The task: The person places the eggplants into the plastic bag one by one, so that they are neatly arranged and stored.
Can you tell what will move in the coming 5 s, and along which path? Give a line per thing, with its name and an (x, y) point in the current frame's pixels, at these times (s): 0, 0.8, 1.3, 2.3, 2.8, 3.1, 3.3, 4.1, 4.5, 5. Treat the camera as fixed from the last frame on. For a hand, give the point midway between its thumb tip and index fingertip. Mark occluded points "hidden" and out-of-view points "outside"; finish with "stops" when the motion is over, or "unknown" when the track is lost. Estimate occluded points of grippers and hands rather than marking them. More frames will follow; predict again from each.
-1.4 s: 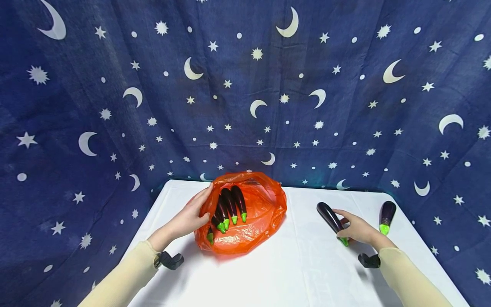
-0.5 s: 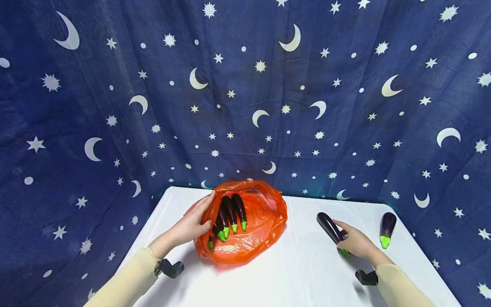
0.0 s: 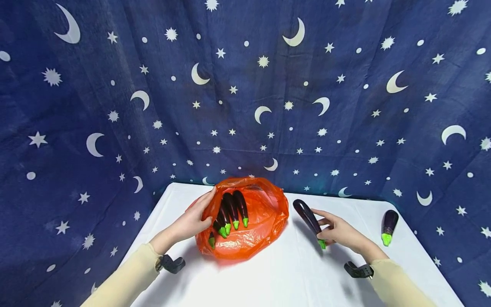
dark purple eggplant with green stem: (309, 221) (252, 204) (251, 201) (249, 203) stops
right hand: (316, 224) (254, 207) (255, 204) (251, 207) (250, 209) (252, 207) (254, 208) (268, 211) (295, 211) (336, 213)

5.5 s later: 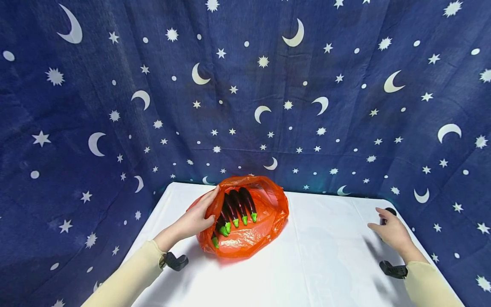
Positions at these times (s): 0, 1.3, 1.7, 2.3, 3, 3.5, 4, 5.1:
dark purple eggplant with green stem: (387, 218) hidden (387, 222) (386, 222) (385, 222) (381, 219) (376, 217) (331, 200)

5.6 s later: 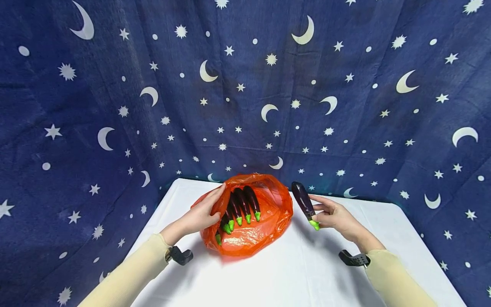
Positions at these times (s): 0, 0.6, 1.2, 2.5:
dark purple eggplant with green stem: (305, 204) (263, 204) (262, 196) hidden
right hand: (313, 208) (268, 206) (264, 200) unknown

